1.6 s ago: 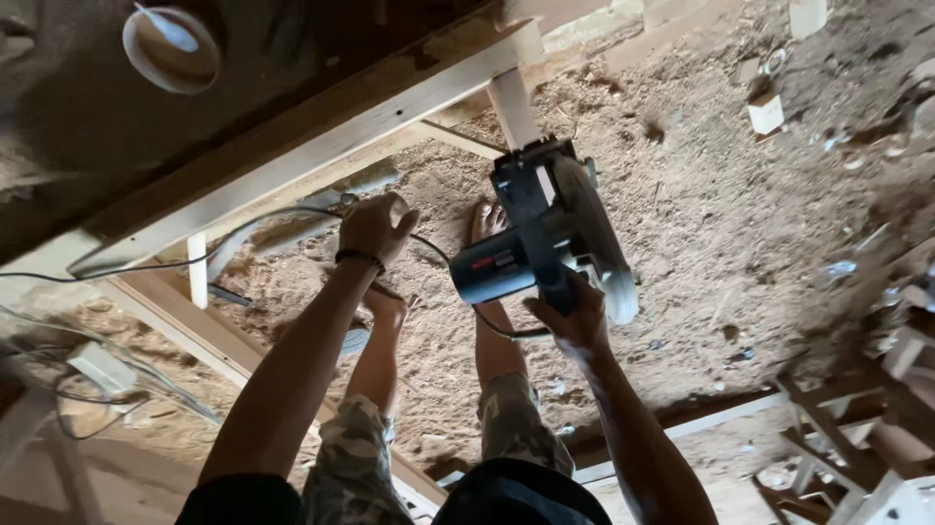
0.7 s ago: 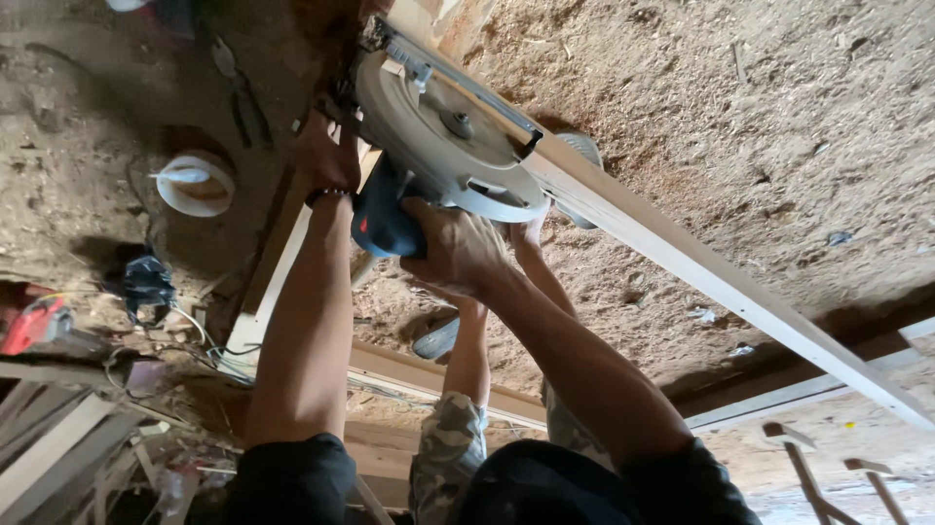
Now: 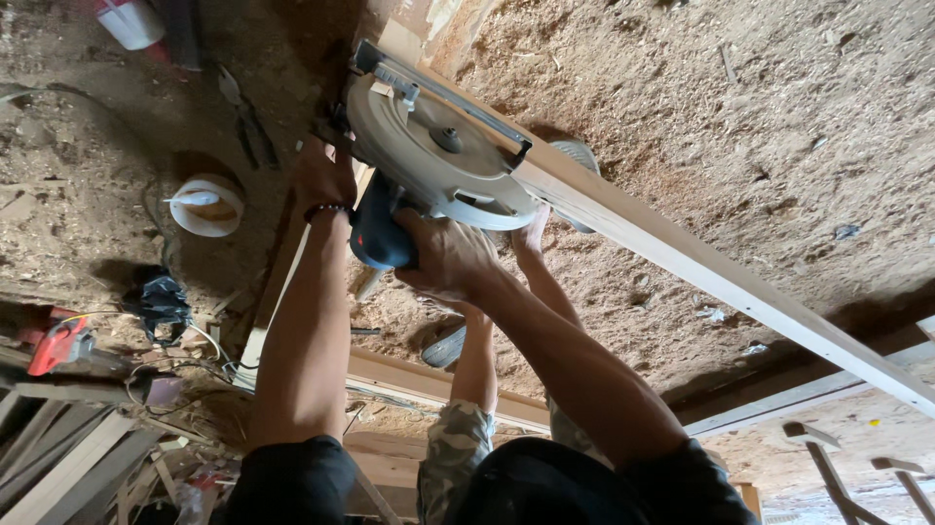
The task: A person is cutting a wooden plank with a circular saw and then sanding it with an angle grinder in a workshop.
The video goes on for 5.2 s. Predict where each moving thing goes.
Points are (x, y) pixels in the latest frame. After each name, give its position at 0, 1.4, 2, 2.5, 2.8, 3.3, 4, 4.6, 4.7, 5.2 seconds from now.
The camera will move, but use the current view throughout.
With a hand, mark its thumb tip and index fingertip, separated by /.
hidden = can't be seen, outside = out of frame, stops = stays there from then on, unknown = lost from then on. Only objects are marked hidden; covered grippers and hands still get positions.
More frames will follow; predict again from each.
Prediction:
blue and silver circular saw: (427, 157) (375, 132) (364, 136) (458, 285) (457, 385) (452, 446) (428, 506) (311, 427) (301, 428) (294, 392)
left hand: (348, 130)/(335, 136) (333, 132)/(332, 127) (310, 136)/(333, 133) (423, 304)/(448, 320) (434, 401)/(460, 401) (446, 434)/(464, 421) (384, 506)/(365, 488) (288, 395)/(303, 386) (269, 394)/(282, 405) (255, 364)/(257, 363)
right hand: (400, 280)/(397, 231) (338, 252)/(334, 196) (358, 234)/(340, 193) (473, 381)/(463, 355) (480, 480)/(479, 445) (481, 502)/(482, 479) outside (299, 486)/(305, 464) (289, 483)/(302, 451) (271, 456)/(288, 423)

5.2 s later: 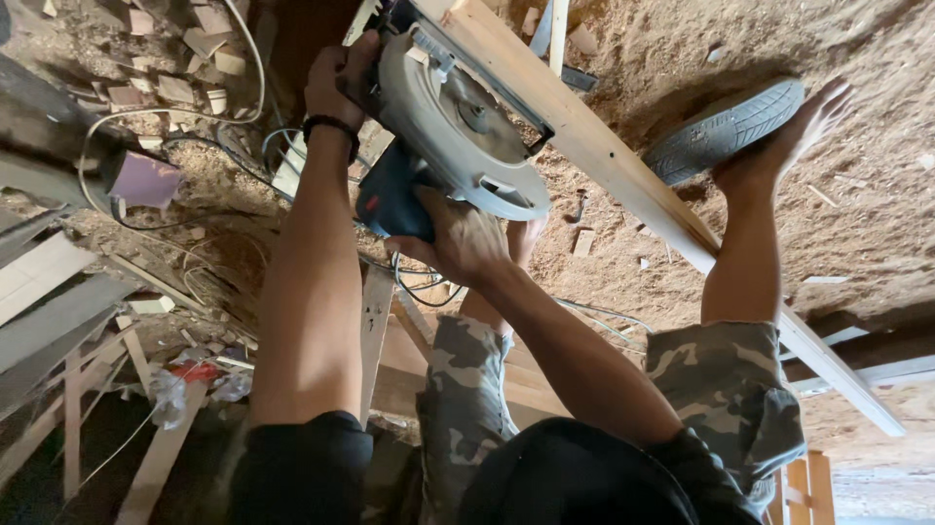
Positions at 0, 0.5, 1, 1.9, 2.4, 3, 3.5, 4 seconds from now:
blue and silver circular saw: (446, 131) (439, 132) (432, 123) (383, 95) (382, 98) (451, 276) (254, 212) (173, 60)
left hand: (376, 40)/(362, 70) (364, 35)/(356, 53) (354, 28)/(350, 52) outside (312, 14)/(272, 7) (499, 292)/(506, 278) (488, 262)/(479, 265) (444, 234)/(451, 233)
right hand: (393, 250)/(421, 200) (384, 248)/(415, 198) (376, 246)/(404, 191) (316, 216)/(347, 163) (303, 217)/(335, 166) (465, 360)/(450, 301) (325, 278)/(307, 272) (216, 109)/(187, 61)

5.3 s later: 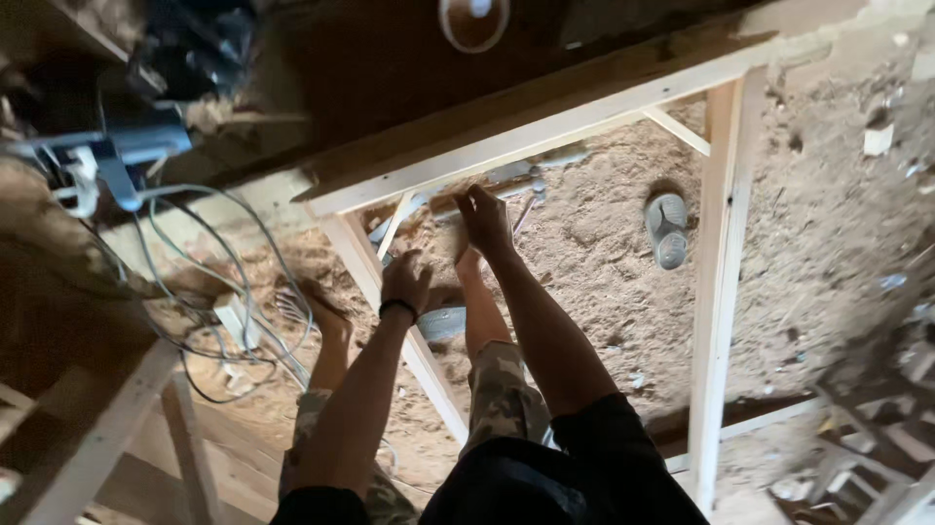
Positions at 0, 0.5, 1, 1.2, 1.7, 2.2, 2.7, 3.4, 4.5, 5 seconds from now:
red and grey angle grinder: hidden outside outside outside outside outside outside outside outside (723, 17)
left hand: (434, 269)/(426, 254) (582, 160)/(572, 135) outside outside outside outside outside outside outside outside
right hand: (455, 201)/(463, 210) (602, 184)/(593, 186) (509, 79)/(508, 87) outside (373, 34)/(367, 45) outside outside outside outside (715, 20)/(696, 12)

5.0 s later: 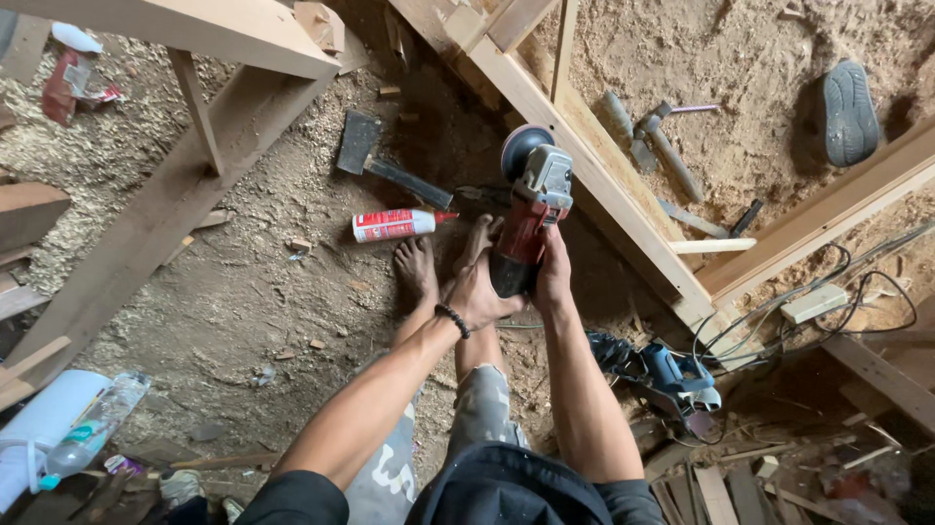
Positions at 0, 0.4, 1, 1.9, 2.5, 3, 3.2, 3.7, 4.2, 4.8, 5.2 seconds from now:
red and grey angle grinder: (529, 209) (519, 173) (494, 92) (498, 95) (509, 100) (550, 152) (518, 119) (512, 105) (509, 46) (532, 1) (511, 55)
left hand: (541, 305)/(511, 245) (531, 258)/(501, 208) (532, 138)/(498, 128) (523, 136)/(499, 133) (531, 140)/(507, 135) (561, 191)/(541, 175) (537, 162)/(519, 150) (537, 140)/(516, 141) (545, 90)/(520, 98) (574, 55)/(554, 63) (545, 96)/(518, 100)
right hand: (543, 230)/(530, 220) (549, 183)/(523, 191) (504, 139)/(503, 133) (518, 144)/(516, 152) (526, 150)/(523, 163) (562, 195)/(546, 208) (532, 162)/(523, 176) (536, 154)/(531, 167) (543, 102)/(540, 119) (573, 62)/(567, 84) (539, 113)/(537, 122)

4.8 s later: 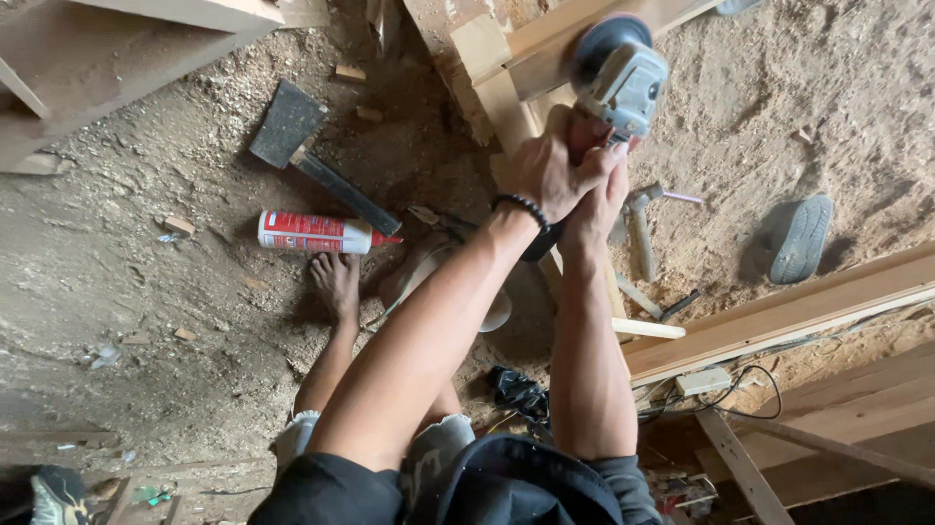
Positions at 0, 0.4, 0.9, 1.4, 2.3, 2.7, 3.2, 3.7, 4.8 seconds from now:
red and grey angle grinder: (608, 105) (542, 142) (668, 72) (605, 104) (542, 232) (509, 218) (534, 284) (567, 337) (600, 403)
left hand: (617, 158)/(580, 139) (560, 185)/(522, 162) (690, 116)/(643, 102) (618, 151)/(576, 138) (539, 272)/(518, 237) (512, 250)/(483, 218) (542, 324)/(511, 287) (571, 380)/(542, 344) (609, 439)/(584, 409)
right hand: (609, 160)/(589, 176) (544, 192)/(536, 197) (678, 127)/(652, 151) (607, 161)/(590, 175) (534, 268)/(512, 276) (499, 254)/(490, 253) (518, 309)/(505, 310) (552, 362)/(534, 361) (580, 414)/(567, 409)

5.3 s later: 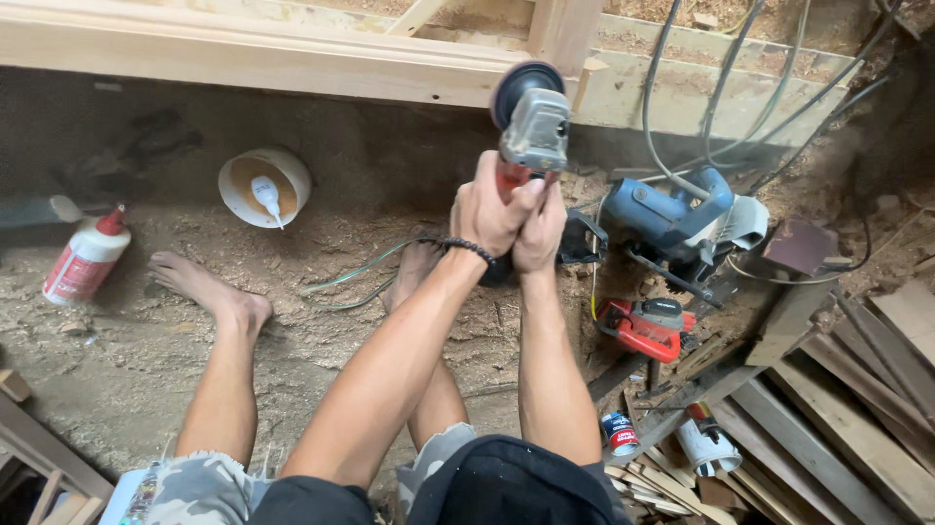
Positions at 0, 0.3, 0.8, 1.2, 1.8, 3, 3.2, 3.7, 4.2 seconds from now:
red and grey angle grinder: (527, 146) (553, 157) (488, 152) (576, 157) (573, 158) (297, 147) (245, 141) (76, 136) (322, 139)
left hand: (548, 190)/(516, 180) (570, 199)/(532, 188) (508, 191)/(480, 177) (594, 199)/(553, 184) (586, 201)/(548, 188) (306, 189)/(311, 171) (253, 185)/(266, 170) (94, 178)/(128, 164) (320, 184)/(323, 174)
right hand: (539, 192)/(527, 194) (557, 203)/(545, 205) (489, 193)/(495, 172) (575, 201)/(562, 202) (567, 205)/(561, 202) (293, 194)/(313, 192) (242, 193)/(265, 189) (65, 187)/(102, 148) (332, 189)/(343, 189)

